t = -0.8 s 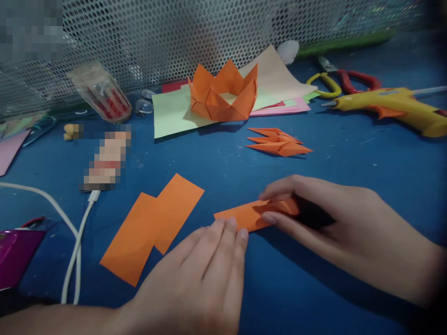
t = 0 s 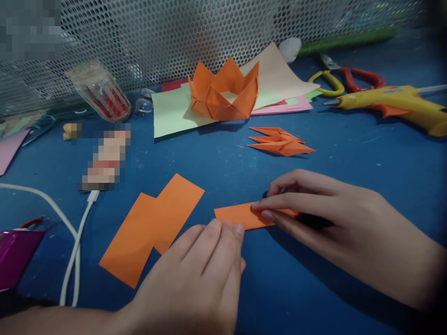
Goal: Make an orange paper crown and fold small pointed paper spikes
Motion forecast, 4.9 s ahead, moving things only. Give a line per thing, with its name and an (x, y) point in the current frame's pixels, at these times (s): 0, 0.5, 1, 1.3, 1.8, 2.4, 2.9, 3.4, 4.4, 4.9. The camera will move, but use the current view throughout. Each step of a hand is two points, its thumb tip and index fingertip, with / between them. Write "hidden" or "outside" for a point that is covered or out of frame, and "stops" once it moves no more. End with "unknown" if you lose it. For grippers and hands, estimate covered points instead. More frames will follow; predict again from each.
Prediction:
left hand: (237, 251)/(234, 236) (235, 247)/(235, 233) (239, 253)/(236, 237) (238, 254)/(237, 234) (236, 249)/(248, 232) (233, 244)/(234, 236) (233, 246)/(240, 233) (234, 244)/(243, 232) (227, 247)/(248, 234) (232, 253)/(244, 236)
right hand: (268, 204)/(256, 218) (272, 205)/(256, 214) (271, 208)/(251, 212) (272, 209)/(253, 215) (289, 229)/(251, 230) (296, 243)/(257, 235) unknown

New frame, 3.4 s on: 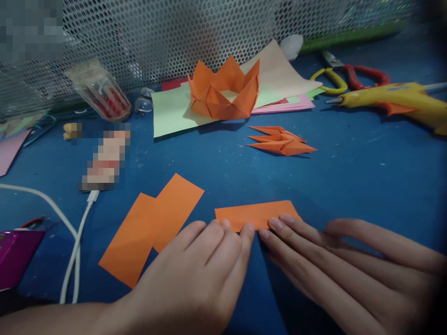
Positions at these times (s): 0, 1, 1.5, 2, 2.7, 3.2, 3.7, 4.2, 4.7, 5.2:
orange paper sheet: (257, 216) (254, 220) (254, 222) (258, 225) (261, 229) (259, 232) (259, 235) (266, 227) (264, 226) (273, 231)
left hand: (232, 251)/(241, 236) (224, 254)/(247, 238) (230, 258)/(242, 240) (231, 276)/(220, 252) (209, 268)/(252, 244) (230, 253)/(227, 248) (216, 244)/(241, 231) (239, 253)/(257, 227) (224, 242)/(246, 260) (244, 277)/(249, 268)

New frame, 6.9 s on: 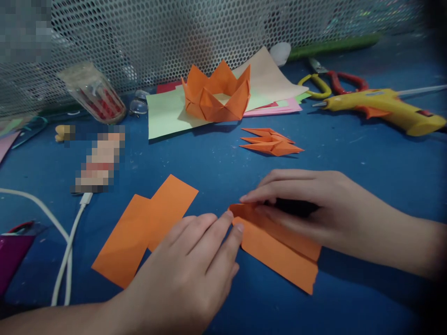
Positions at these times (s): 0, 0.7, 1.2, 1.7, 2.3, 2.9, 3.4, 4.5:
orange paper sheet: (277, 244) (280, 244) (278, 245) (275, 245) (278, 240) (279, 240) (277, 238) (252, 206)
left hand: (236, 255)/(238, 231) (251, 256)/(255, 215) (226, 256)/(239, 229) (222, 250)/(239, 228) (231, 251)/(243, 227) (237, 252)/(241, 223) (235, 262)/(241, 227) (231, 251)/(233, 225)
right hand: (258, 201)/(235, 207) (274, 219)/(241, 215) (270, 223)/(248, 225) (273, 220)/(241, 224) (274, 215)/(236, 218) (274, 215)/(235, 222) (283, 214)/(240, 217) (270, 218)/(252, 233)

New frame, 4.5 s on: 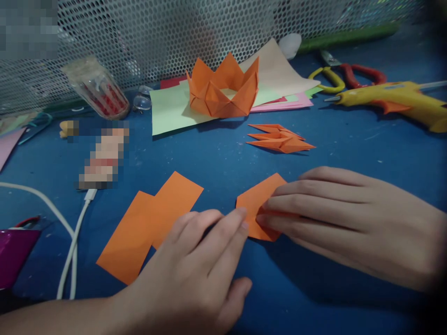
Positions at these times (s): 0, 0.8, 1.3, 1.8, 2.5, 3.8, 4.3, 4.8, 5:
orange paper sheet: (269, 205) (263, 203) (261, 203) (263, 201) (259, 201) (260, 205) (265, 201) stops
left hand: (247, 255)/(246, 225) (238, 254)/(235, 226) (233, 250)/(240, 220) (229, 229)/(235, 225) (234, 242)/(245, 240) (231, 254)/(238, 246) (236, 252)/(245, 239) (237, 246)/(257, 227) (231, 242)/(248, 229)
right hand: (291, 219)/(267, 234) (271, 230)/(263, 244) (273, 228)/(255, 241) (268, 228)/(255, 240) (256, 215)/(259, 233) (254, 216)/(267, 235) (255, 208)/(278, 226) (259, 204)/(275, 219) (260, 202)/(278, 217)

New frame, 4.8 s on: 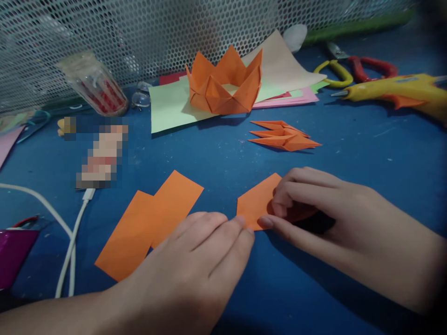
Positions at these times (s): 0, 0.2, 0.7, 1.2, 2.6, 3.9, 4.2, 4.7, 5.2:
orange paper sheet: (268, 202) (270, 203) (269, 203) (279, 215) (311, 272) (313, 274) (306, 270) (307, 269) (305, 262)
left hand: (239, 256)/(261, 234) (233, 253)/(251, 236) (234, 260)/(253, 235) (225, 262)/(250, 234) (240, 283)/(265, 248) (243, 297)/(259, 255) (230, 270)/(252, 242) (232, 270)/(256, 242) (230, 261)/(255, 237)
right hand: (263, 209)/(281, 225) (265, 207)/(285, 224) (266, 211)/(273, 224) (278, 223)/(244, 210) (258, 212)/(262, 228) (264, 214)/(263, 230) (274, 227)/(247, 230) (297, 244)/(251, 242) (265, 212)/(239, 213)

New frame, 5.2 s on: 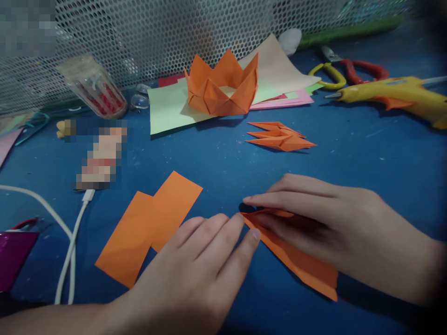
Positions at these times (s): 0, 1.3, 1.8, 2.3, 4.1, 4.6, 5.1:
orange paper sheet: (297, 254) (295, 254) (299, 260) (300, 264) (300, 254) (286, 235) (292, 226)
left hand: (228, 256)/(252, 233) (239, 254)/(245, 231) (238, 259)/(246, 233) (241, 269)/(249, 234) (242, 263)/(262, 243) (246, 272)/(262, 246) (245, 259)/(261, 243)
right hand: (260, 208)/(236, 210) (270, 214)/(239, 220) (287, 238)/(255, 245) (289, 238)/(245, 240) unknown

